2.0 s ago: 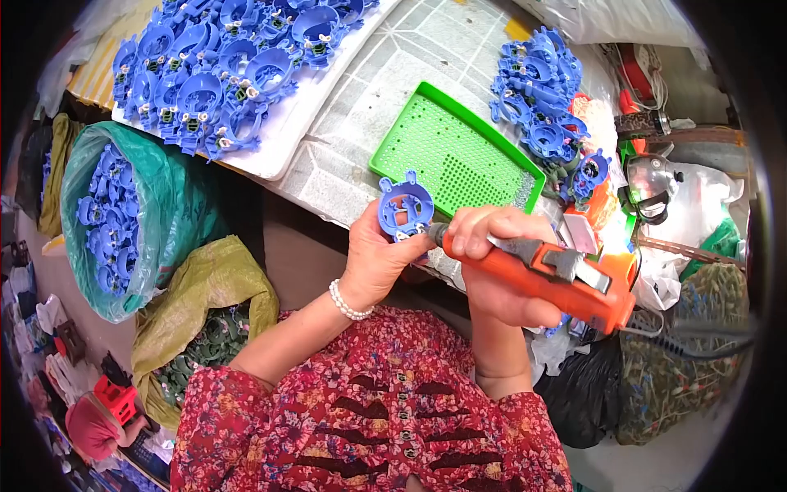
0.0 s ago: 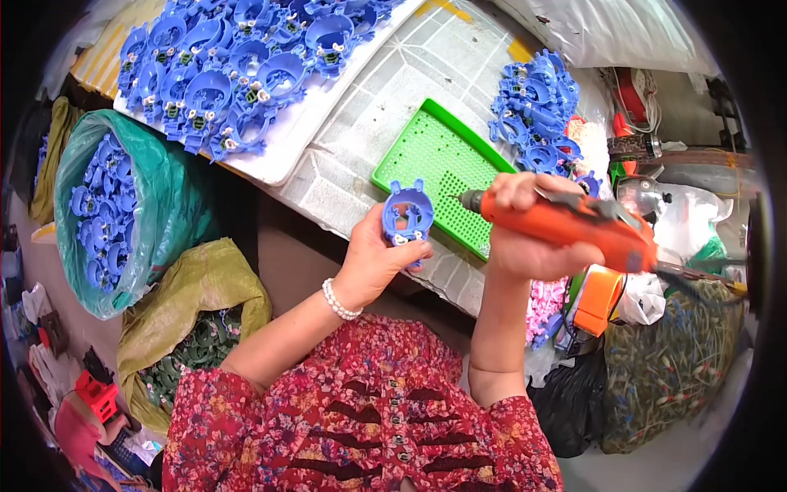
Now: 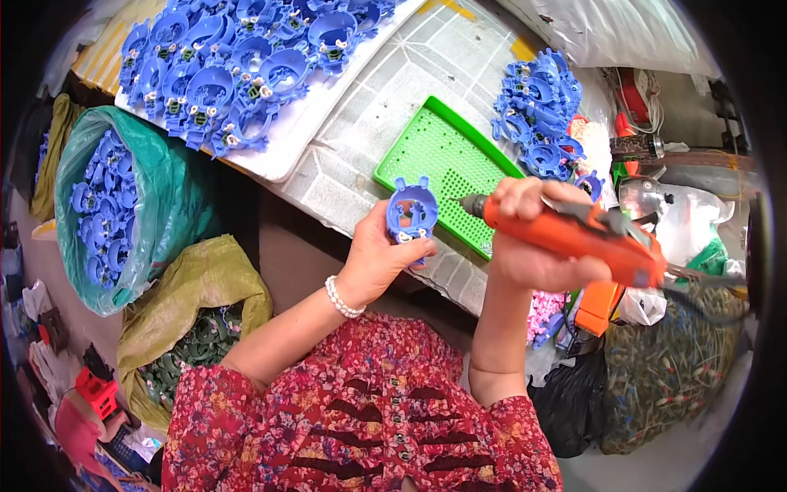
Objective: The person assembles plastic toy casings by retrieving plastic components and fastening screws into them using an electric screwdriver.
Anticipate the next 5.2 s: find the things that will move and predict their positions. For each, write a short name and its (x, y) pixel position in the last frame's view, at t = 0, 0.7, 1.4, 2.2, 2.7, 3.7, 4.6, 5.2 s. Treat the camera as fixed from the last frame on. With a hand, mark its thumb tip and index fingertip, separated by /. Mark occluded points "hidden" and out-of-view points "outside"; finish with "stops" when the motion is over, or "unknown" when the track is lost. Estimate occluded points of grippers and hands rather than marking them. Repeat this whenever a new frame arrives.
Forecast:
orange electric screwdriver: (568, 236) (531, 288) (554, 266) (533, 244) (538, 249) (542, 249) (535, 240) (544, 221)
blue plastic toy casing: (412, 214) (424, 212) (344, 179) (92, 238) (94, 239) hidden hidden hidden
blue plastic toy casing: hidden hidden hidden hidden hidden hidden (179, 49) (357, 143)
left hand: (431, 242)/(421, 209) (448, 240)/(433, 210) (371, 205)/(343, 171) (100, 242)/(82, 247) (102, 245)/(88, 250) (180, 26)/(166, 35) (194, 48)/(181, 34) (346, 185)/(346, 132)
right hand: (609, 294)/(558, 187) (556, 361)/(507, 246) (601, 315)/(552, 221) (566, 269)/(513, 199) (558, 274)/(508, 211) (554, 274)/(514, 216) (549, 264)/(508, 209) (541, 233)/(513, 189)

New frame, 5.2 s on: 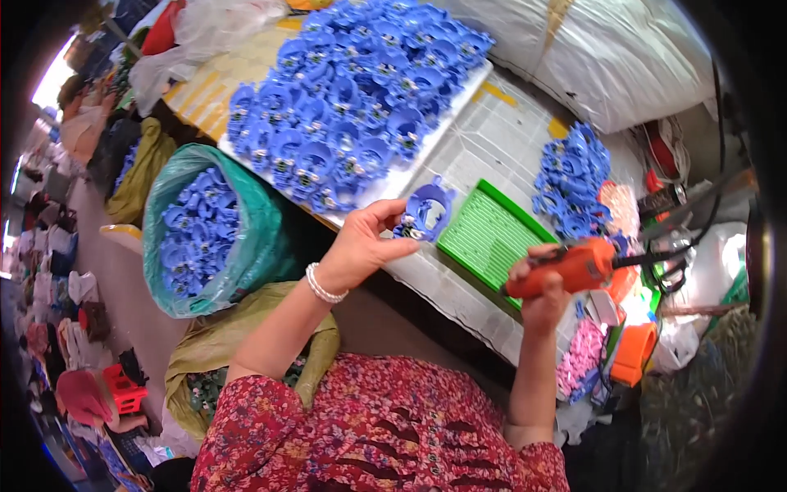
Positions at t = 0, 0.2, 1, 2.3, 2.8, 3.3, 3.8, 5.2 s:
orange electric screwdriver: (563, 271) (556, 255) (555, 262) (557, 247) (550, 242) (550, 240) (570, 269) (543, 328)
blue plastic toy casing: (424, 214) (474, 247) (488, 274) (450, 284) (451, 280) (453, 276) (457, 278) (462, 282)
left hand: (415, 245)/(416, 206) (460, 278)/(457, 238) (491, 298)/(483, 253) (459, 304)/(459, 281) (461, 299)/(454, 278) (461, 300)/(456, 270) (467, 299)/(459, 274) (476, 302)/(466, 277)
right hand: (558, 278)/(541, 249) (516, 257)/(530, 242) (508, 264)/(525, 249) (565, 263)/(529, 223) (561, 256)/(524, 219) (559, 254)/(525, 219) (600, 304)/(550, 236) (556, 382)/(522, 300)

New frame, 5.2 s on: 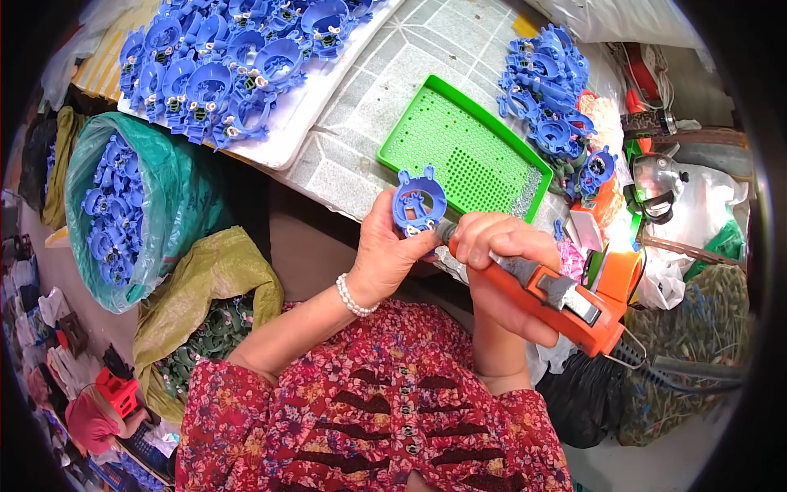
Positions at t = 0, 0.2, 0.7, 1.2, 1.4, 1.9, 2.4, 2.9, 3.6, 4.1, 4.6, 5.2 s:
orange electric screwdriver: (539, 285) (551, 281) (541, 184) (535, 177) (535, 177) (553, 192) (550, 268) (537, 271) (569, 267) (564, 243) (549, 237) (547, 239)
blue plastic toy casing: (418, 205) (423, 208) (406, 197) (408, 197) (407, 197) (408, 198) (423, 195) (425, 197) (399, 179) (167, 163) (80, 190) (93, 196)
left hand: (438, 231)/(422, 199) (442, 234)/(426, 201) (424, 220)/(412, 193) (424, 221)/(413, 189) (424, 221)/(412, 189) (428, 224)/(415, 190) (440, 223)/(424, 189) (449, 222)/(428, 189) (421, 208)/(401, 174) (187, 171)/(153, 161) (92, 182)/(87, 194) (101, 188)/(93, 209)
right hand: (554, 357)/(507, 243) (580, 350)/(524, 236) (566, 216)/(508, 147) (558, 205)/(502, 143) (557, 204)/(502, 144) (580, 233)/(523, 152) (586, 351)/(529, 226) (564, 349)/(506, 232) (612, 328)/(569, 216) (599, 284)/(546, 199) (587, 277)/(534, 193) (583, 277)/(530, 197)

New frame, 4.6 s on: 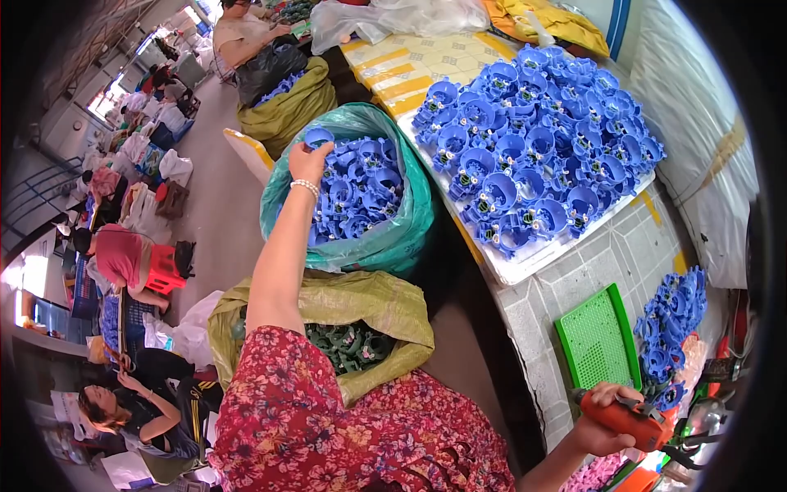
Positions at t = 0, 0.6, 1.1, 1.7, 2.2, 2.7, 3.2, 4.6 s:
orange electric screwdriver: (622, 418) (622, 418) (622, 420) (621, 423) (626, 412) (646, 379) (646, 377) (652, 400)
blue plastic toy casing: hidden hidden hidden hidden (570, 230) (609, 351) (601, 363) (615, 469)
left hand: (333, 145)/(318, 147) (332, 156)/(309, 160) (361, 145)/(339, 133) (541, 234)/(526, 206) (564, 249)/(568, 211) (594, 366)/(615, 329) (582, 379)/(593, 341) outside/(633, 443)
right hand: (629, 449)/(629, 388) (628, 447)/(626, 390) (626, 448)/(622, 393) (622, 446)/(616, 396) (609, 405)/(622, 389) (617, 359)/(630, 361) (619, 362)/(628, 363) (645, 382)/(649, 371)

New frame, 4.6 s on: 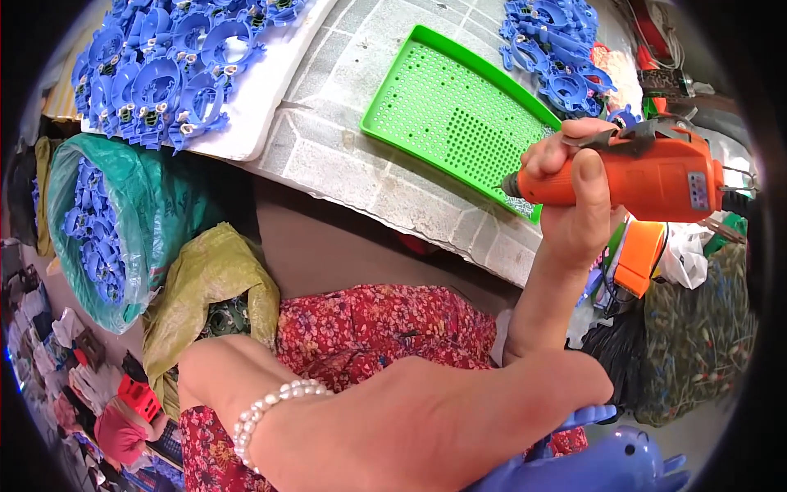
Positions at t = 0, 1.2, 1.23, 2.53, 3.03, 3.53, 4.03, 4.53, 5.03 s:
orange electric screwdriver: (621, 176) (568, 145) (569, 145) (576, 150) (619, 259) (596, 268) (585, 259) stops
blue plastic toy casing: (590, 465) (373, 168) (373, 168) (383, 172) (394, 178) (406, 180) stops
left hand: outside/(628, 407) (378, 183)/(389, 164) (380, 184)/(390, 165) (356, 179)/(395, 160) (418, 200)/(411, 167) (432, 208)/(417, 165) (435, 209)/(417, 165) (439, 207)/(418, 166) (442, 209)/(418, 167)
right hand: (586, 149)/(579, 122) (600, 192)/(506, 99) (600, 191)/(506, 99) (616, 199)/(520, 100) (651, 366)/(617, 194) (635, 362)/(577, 201) (624, 353)/(550, 193) (620, 352)/(554, 200) (616, 357)/(548, 201)

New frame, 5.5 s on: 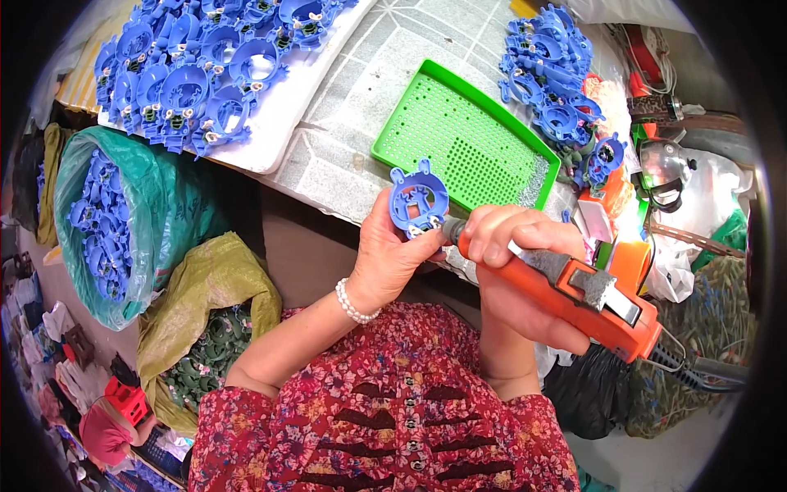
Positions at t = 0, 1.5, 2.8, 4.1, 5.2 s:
orange electric screwdriver: (559, 289) (546, 161) (567, 294) (565, 250) (552, 235)
blue plastic toy casing: (418, 205) (401, 192) (426, 201) (331, 172) (84, 239)
left hand: (442, 228)/(427, 198) (422, 217)/(409, 184) (443, 231)/(427, 197) (361, 200)/(331, 163) (96, 233)/(86, 253)
right hand: (588, 364)/(535, 235) (573, 192)/(502, 123) (606, 379)/(549, 244) (613, 300)/(548, 195) (594, 278)/(531, 183)

